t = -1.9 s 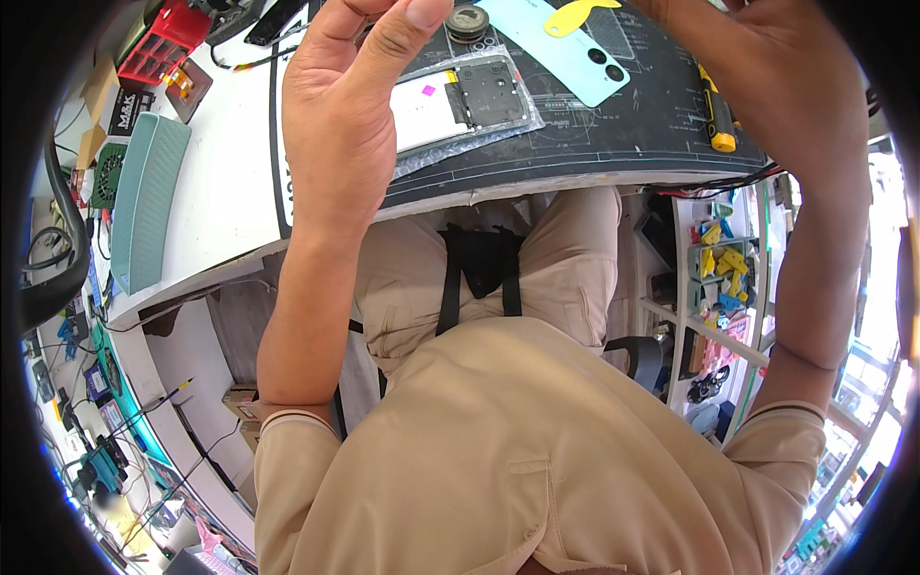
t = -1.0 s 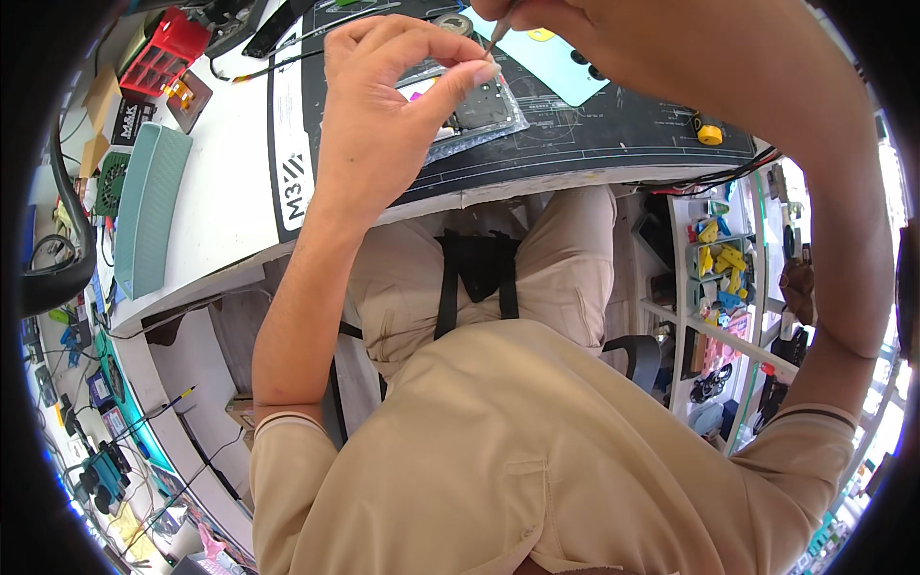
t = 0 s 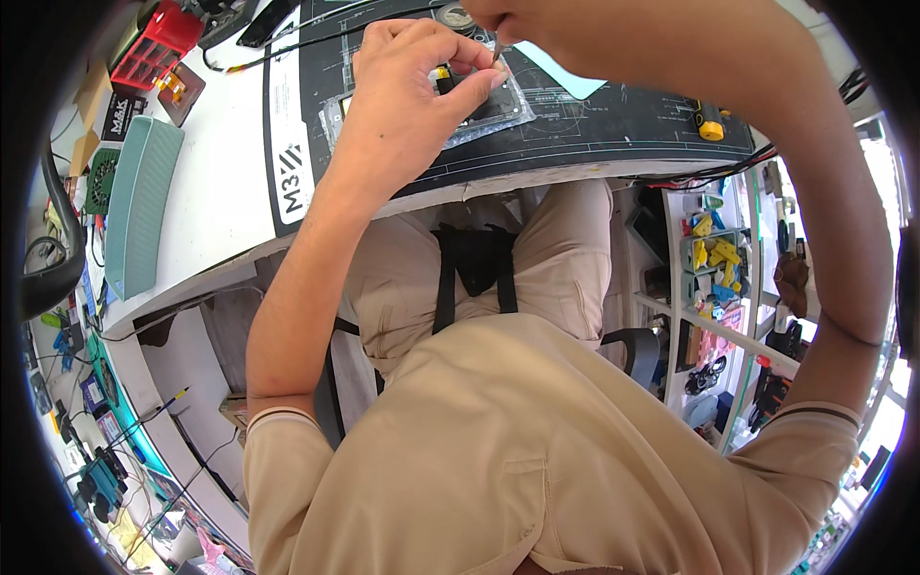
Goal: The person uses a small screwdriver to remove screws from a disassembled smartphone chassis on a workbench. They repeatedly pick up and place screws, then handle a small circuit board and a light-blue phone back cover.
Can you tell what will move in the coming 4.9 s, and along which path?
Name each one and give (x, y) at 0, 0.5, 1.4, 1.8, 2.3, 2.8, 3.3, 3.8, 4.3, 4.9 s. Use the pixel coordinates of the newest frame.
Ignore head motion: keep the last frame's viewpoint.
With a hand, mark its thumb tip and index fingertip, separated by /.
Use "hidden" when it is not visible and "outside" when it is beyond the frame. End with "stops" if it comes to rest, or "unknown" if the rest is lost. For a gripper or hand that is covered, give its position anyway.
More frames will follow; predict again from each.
small silver precision screwdriver: (500, 43) (499, 54) outside outside outside outside (577, 19) (507, 65) stops
left hand: (496, 80)/(484, 71) (468, 86)/(481, 73) (384, 15)/(425, 10) (410, 6)/outside (390, 14)/outside (491, 32)/(482, 29) (503, 71)/(498, 60) (470, 91)/(482, 82) stops
right hand: (573, 19)/(581, 12) (578, 38)/(576, 31) outside (612, 4)/outside (664, 49)/(662, 31) (664, 50)/(665, 45) (613, 3)/(623, 7) (536, 49)/(546, 36) (536, 49)/(538, 42) (540, 54)/(538, 42)

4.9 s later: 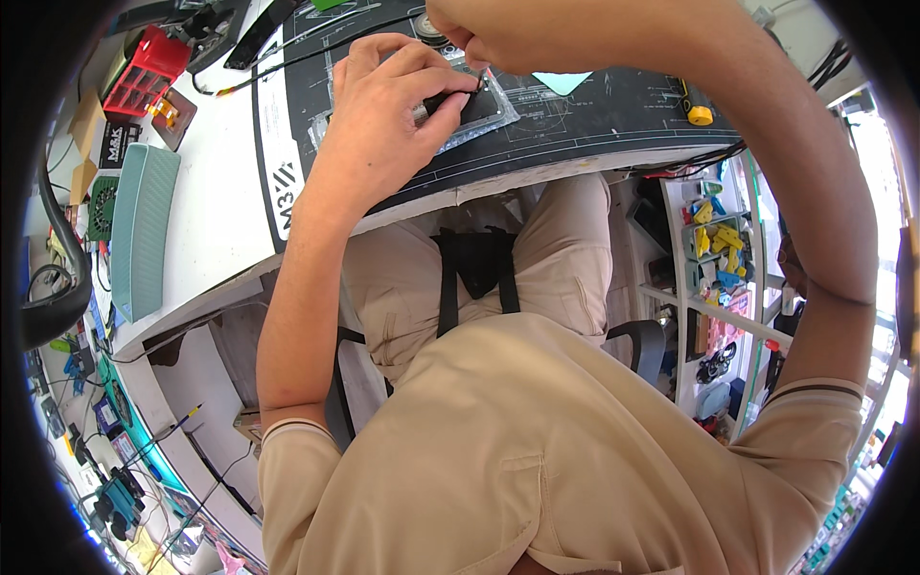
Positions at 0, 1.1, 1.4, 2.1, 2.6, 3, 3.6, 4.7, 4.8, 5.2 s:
small silver precision screwdriver: (483, 73) (537, 60) (538, 59) (530, 54) (501, 57) (479, 76) hidden hidden hidden hidden
left hand: (456, 102)/(464, 86) (449, 100)/(464, 88) (451, 99)/(462, 89) (453, 98)/(466, 87) (459, 99)/(470, 85) (454, 102)/(462, 84) (475, 117)/(450, 71) stops
right hand: (515, 54)/(512, 42) (546, 64)/(543, 56) (543, 65)/(539, 58) (535, 59)/(531, 54) (553, 46)/(540, 39) (534, 55)/(536, 44) (497, 50)/(497, 44) (501, 61)/(491, 49) stops

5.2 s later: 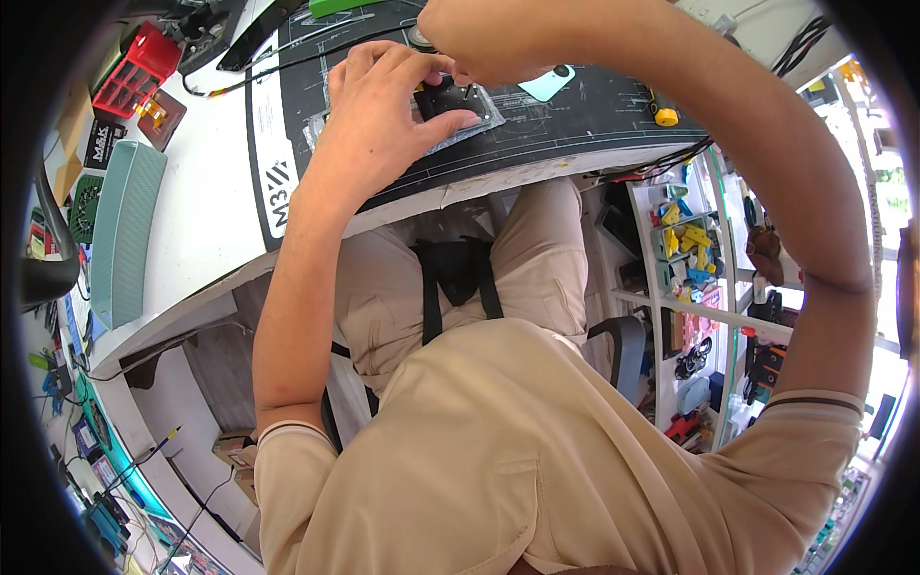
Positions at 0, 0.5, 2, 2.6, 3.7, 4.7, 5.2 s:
small silver precision screwdriver: hidden hidden hidden hidden hidden (547, 39) (552, 21)
left hand: (464, 120)/(441, 74) (465, 122)/(440, 77) (135, 239)/(138, 238) (147, 231)/(149, 225) (135, 191)/(135, 188) (354, 69)/(362, 54) (447, 19)/(450, 14)
right hand: (491, 72)/(480, 61) (477, 80)/(478, 59) (549, 21)/(548, 30) (558, 25)/(552, 40) (582, 38)/(577, 52) (552, 61)/(542, 28) (554, 27)/(548, 0)

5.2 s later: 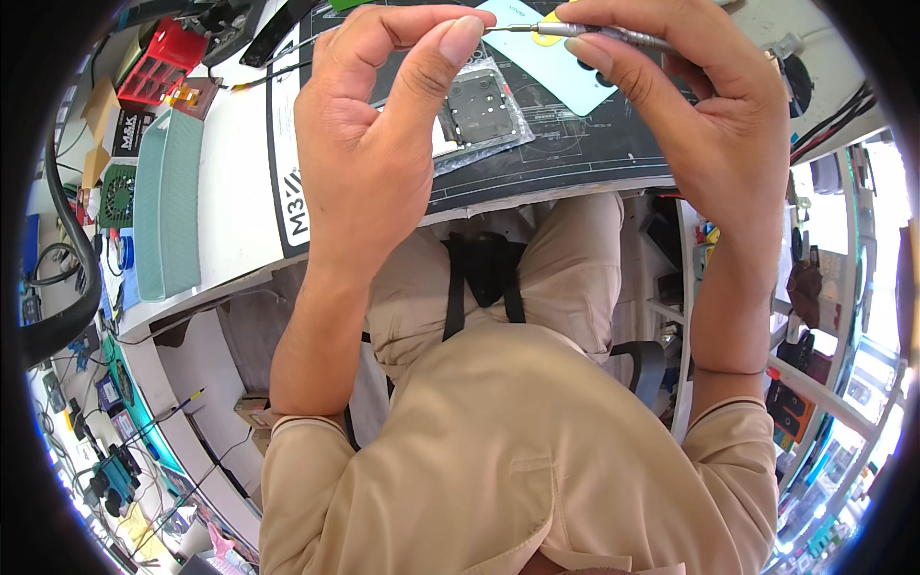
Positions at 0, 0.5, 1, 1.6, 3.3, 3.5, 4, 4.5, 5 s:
small silver precision screwdriver: (582, 30) (554, 22) (545, 42) (509, 126) hidden hidden hidden hidden hidden
left hand: (448, 31)/(460, 20) (405, 47)/(413, 34) (460, 101)/(451, 86) (471, 138)/(494, 126) (466, 147)/(468, 111) (467, 142)/(468, 106) (473, 135)/(475, 102) stops
right hand: (585, 39)/(578, 4) (555, 33)/(550, 0) (564, 59)/(562, 39) (547, 109)/(544, 96) (526, 116)/(516, 104) (525, 112)/(518, 99) (549, 114)/(551, 96) (547, 109)/(550, 96) (539, 107)/(548, 93)

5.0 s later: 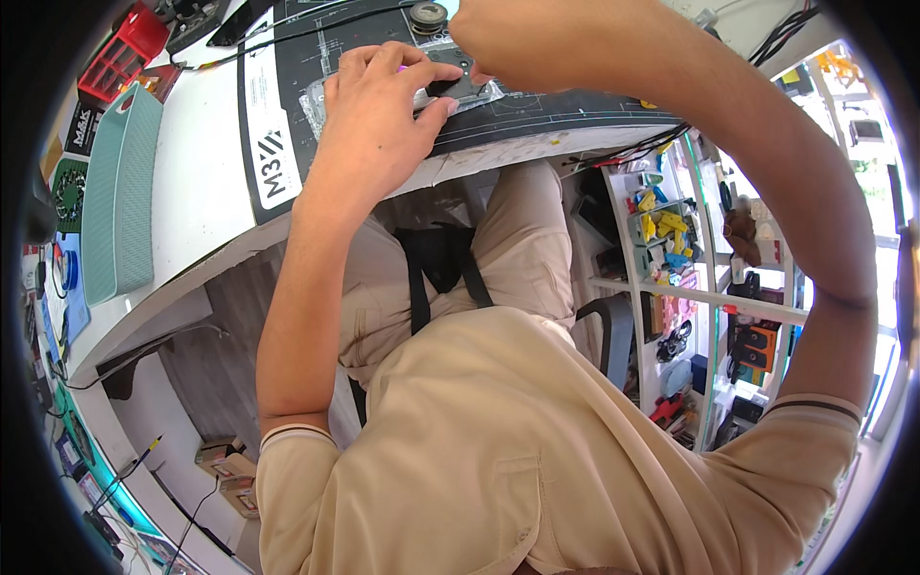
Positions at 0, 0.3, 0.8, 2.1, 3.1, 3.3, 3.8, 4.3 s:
small silver precision screwdriver: hidden hidden hidden (270, 220) (430, 84) (414, 72) (415, 14) (425, 2)
left hand: (444, 102)/(446, 74) (442, 103)/(447, 78) (399, 73)/(397, 53) (114, 228)/(114, 222) (107, 294)/(113, 294) (247, 183)/(237, 176) (321, 58)/(312, 45) (337, 38)/(331, 36)
right hand: (512, 68)/(516, 59) (504, 68)/(508, 61) outside (261, 241)/(254, 229) (431, 96)/(423, 93) (410, 83)/(405, 67) (404, 32)/(398, 15) (408, 12)/outside

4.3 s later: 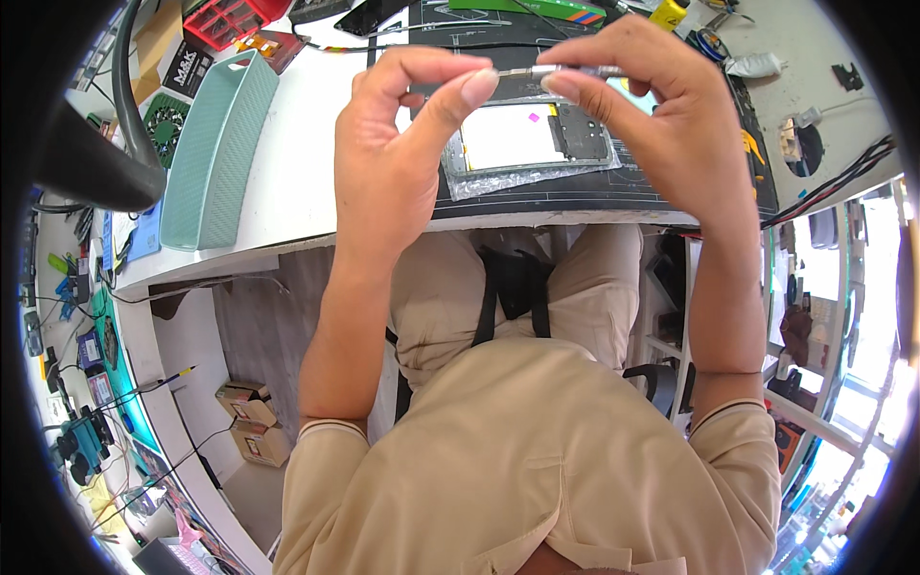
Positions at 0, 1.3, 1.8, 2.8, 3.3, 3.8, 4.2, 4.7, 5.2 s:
small silver precision screwdriver: (572, 70) (506, 39) (447, 97) hidden hidden hidden hidden hidden hidden
left hand: (484, 83)/(476, 75) (445, 68)/(440, 61) (432, 119)/(437, 108) (452, 146)/(442, 104) (479, 183)/(441, 105) (480, 182)/(443, 106) (481, 183)/(440, 106) (479, 187)/(441, 105) (487, 103)/(478, 82)
right hand: (557, 79)/(555, 59) (519, 33)/(539, 34) (455, 78)/(463, 67) (465, 79)/(467, 73) (455, 76)/(450, 64) (448, 81)/(444, 70) (449, 79)/(441, 70) (459, 86)/(461, 76) outside

